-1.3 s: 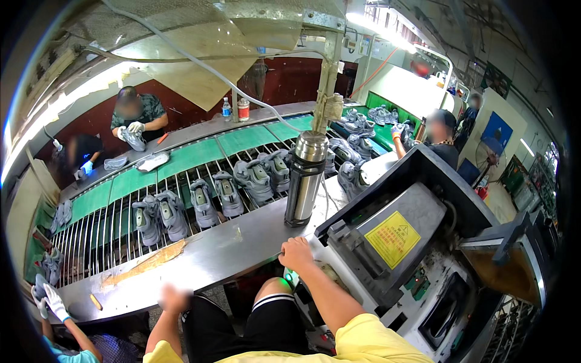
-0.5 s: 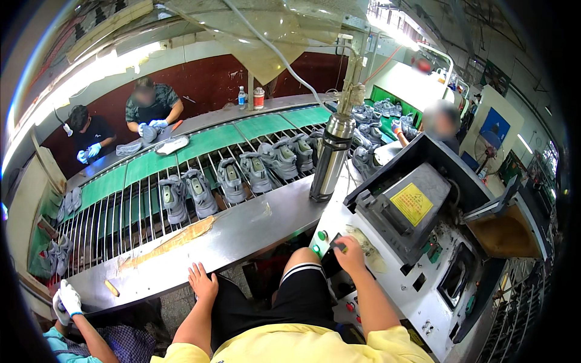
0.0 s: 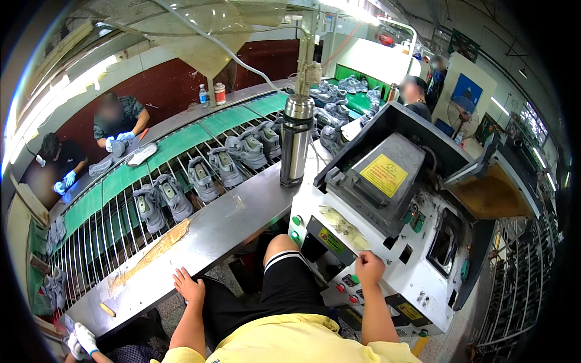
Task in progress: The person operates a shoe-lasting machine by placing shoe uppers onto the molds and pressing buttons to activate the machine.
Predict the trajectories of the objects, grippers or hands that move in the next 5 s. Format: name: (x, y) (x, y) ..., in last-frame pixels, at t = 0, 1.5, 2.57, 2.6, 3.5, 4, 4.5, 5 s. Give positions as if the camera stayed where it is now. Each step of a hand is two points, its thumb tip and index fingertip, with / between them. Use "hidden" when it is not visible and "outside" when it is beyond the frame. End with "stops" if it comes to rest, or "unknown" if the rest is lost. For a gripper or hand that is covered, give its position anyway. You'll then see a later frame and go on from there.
gray sneaker on green last: hidden (395, 183) (144, 271) (145, 270) (138, 217) (139, 222) stops
gray sneaker on green last: hidden hidden (117, 209) (117, 209) (117, 209) (118, 209) (115, 208) (138, 272)
left hand: (197, 282)/(180, 268) (203, 287)/(185, 276) (163, 290)/(145, 287) (165, 289)/(146, 287) (154, 230)/(137, 228) (114, 216)/(121, 220) (110, 212)/(115, 210) (138, 308)/(145, 292)
right hand: (360, 257)/(361, 255) (395, 168)/(418, 171) (196, 282)/(188, 274) (199, 281)/(192, 274) (187, 255)/(186, 249) (186, 257)/(184, 251) (185, 260)/(184, 255) (176, 269)/(171, 252)

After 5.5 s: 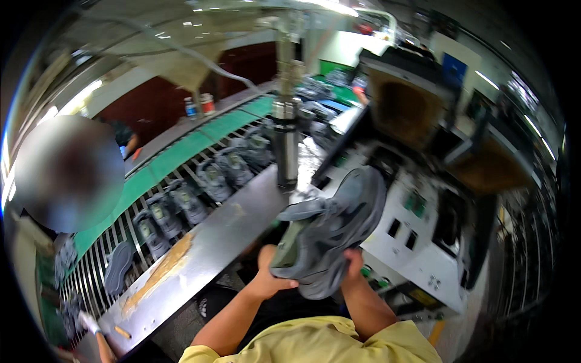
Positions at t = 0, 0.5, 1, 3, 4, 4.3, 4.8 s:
gray sneaker on green last: (329, 231) (469, 224) (458, 220) hidden hidden hidden hidden
gray sneaker on green last: (118, 267) (118, 267) (118, 267) (129, 259) (165, 288) (210, 235) (369, 193)
left hand: (294, 283)/(291, 249) (230, 256)/(230, 256) (219, 259)/(220, 258) (132, 268)/(116, 259) (159, 299)/(170, 289) (199, 252)/(221, 245) (218, 258)/(219, 265)
right hand: (346, 252)/(331, 232) (478, 223)/(490, 215) (457, 211)/(470, 207) unknown

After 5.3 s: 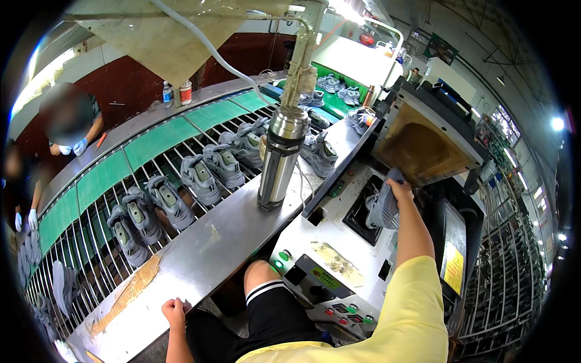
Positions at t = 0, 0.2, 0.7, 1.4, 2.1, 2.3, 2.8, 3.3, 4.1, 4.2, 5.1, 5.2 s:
gray sneaker on green last: (64, 287) (64, 287) (64, 287) (64, 287) (64, 287) (66, 269) (71, 301) (172, 352) (225, 262) stops
left hand: (177, 298)/(181, 309) (176, 300)/(180, 309) (237, 278)/(237, 273) (181, 331)/(185, 325) (91, 287)/(84, 284) (88, 284)/(82, 284) (84, 324)/(86, 333) (155, 361)/outside (184, 285)/(181, 291) (173, 291)/(171, 297) (163, 290)/(163, 296) (163, 291)/(163, 297)
right hand: (388, 184)/(404, 182) (372, 187)/(392, 185) (341, 279)/(347, 270) (234, 309)/(236, 307) (164, 288)/(162, 281) (163, 290)/(161, 283) (159, 290)/(157, 281) (195, 313)/(191, 328) (256, 295)/(258, 281) (268, 298)/(270, 286) (439, 256)/(455, 249) (440, 255)/(456, 249)

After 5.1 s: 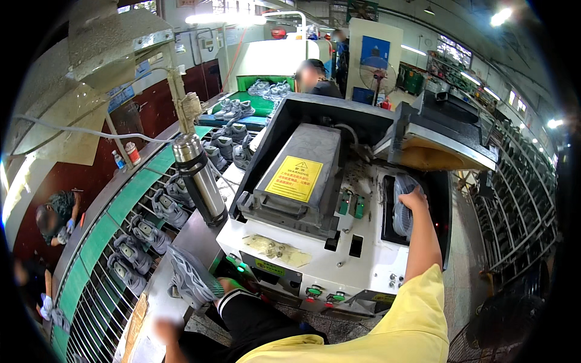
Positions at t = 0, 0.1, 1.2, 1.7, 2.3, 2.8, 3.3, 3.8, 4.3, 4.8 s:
gray sneaker on green last: (406, 205) (404, 203) (147, 299) (126, 329) (107, 289) (116, 288) stops
gray sneaker on green last: (192, 278) (192, 278) (192, 278) (192, 278) (192, 280) (227, 298) (411, 225) (406, 204) (410, 208) (410, 208)
left hand: (163, 320)/(164, 325) (163, 321)/(164, 326) (176, 328)/(168, 311) (161, 346)/(144, 347) (132, 301)/(119, 307) (165, 324)/(152, 321) (167, 326)/(157, 324) (174, 330)/(160, 328) (280, 310)/(279, 308) (301, 306)/(300, 306)
right hand: (402, 200)/(420, 186) (403, 199)/(421, 186) (191, 299)/(178, 279) (211, 270)/(208, 253) (203, 270)/(204, 260) (241, 289)/(235, 275) (424, 227)/(433, 207) (404, 195)/(416, 186) (419, 279)/(423, 279) (344, 332)/(346, 329)

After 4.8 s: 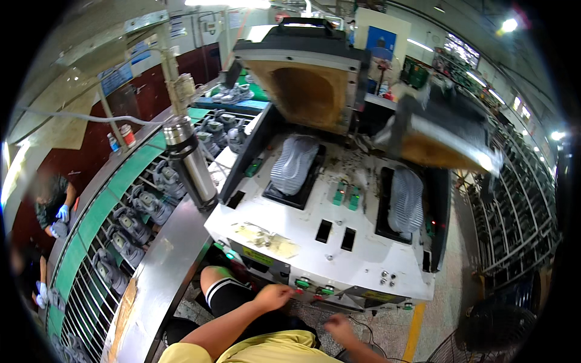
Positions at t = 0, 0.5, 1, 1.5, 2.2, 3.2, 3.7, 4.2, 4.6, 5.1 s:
gray sneaker on green last: (294, 164) (299, 160) (313, 161) (311, 175) (133, 337) (106, 279) stops
gray sneaker on green last: hidden hidden hidden hidden hidden (66, 280) (66, 280) (66, 280) (71, 279) (64, 305)
left hand: (289, 294)/(289, 293) (148, 324)/(152, 326) (156, 321)/(159, 323) (172, 311)/(174, 312) (146, 346)/(132, 347) (120, 287)/(110, 294) (120, 300)/(119, 301) (95, 287)/(97, 285) (90, 284)/(92, 283) (77, 318)/(83, 330)
right hand: (333, 323)/(334, 321) (282, 167)/(290, 151) (301, 149)/(329, 138) (323, 183)/(332, 172) (175, 259)/(165, 250) (219, 229)/(221, 228) (165, 272)/(166, 269) (142, 303)/(146, 301) stops

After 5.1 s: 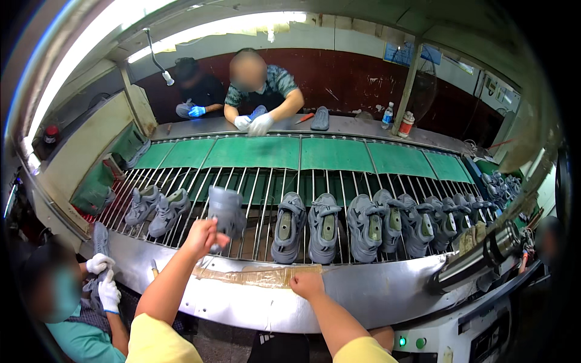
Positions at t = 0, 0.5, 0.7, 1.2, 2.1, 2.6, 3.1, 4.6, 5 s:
gray sneaker on green last: hidden hidden hidden hidden hidden hidden hidden (286, 325) (254, 281)
gray sneaker on green last: (225, 216) (266, 346) (269, 357) outside (493, 341) (496, 344) (496, 344) hidden hidden
left hand: (214, 218)/(207, 236) outside outside outside (299, 294)/(295, 303) (378, 319)/(378, 314) (357, 318)/(357, 321) (261, 350)/(259, 324) (257, 306)/(235, 292)
right hand: (292, 280)/(296, 282) (299, 319)/(296, 315) (293, 335)/(285, 328) outside (500, 329)/(505, 337) unknown

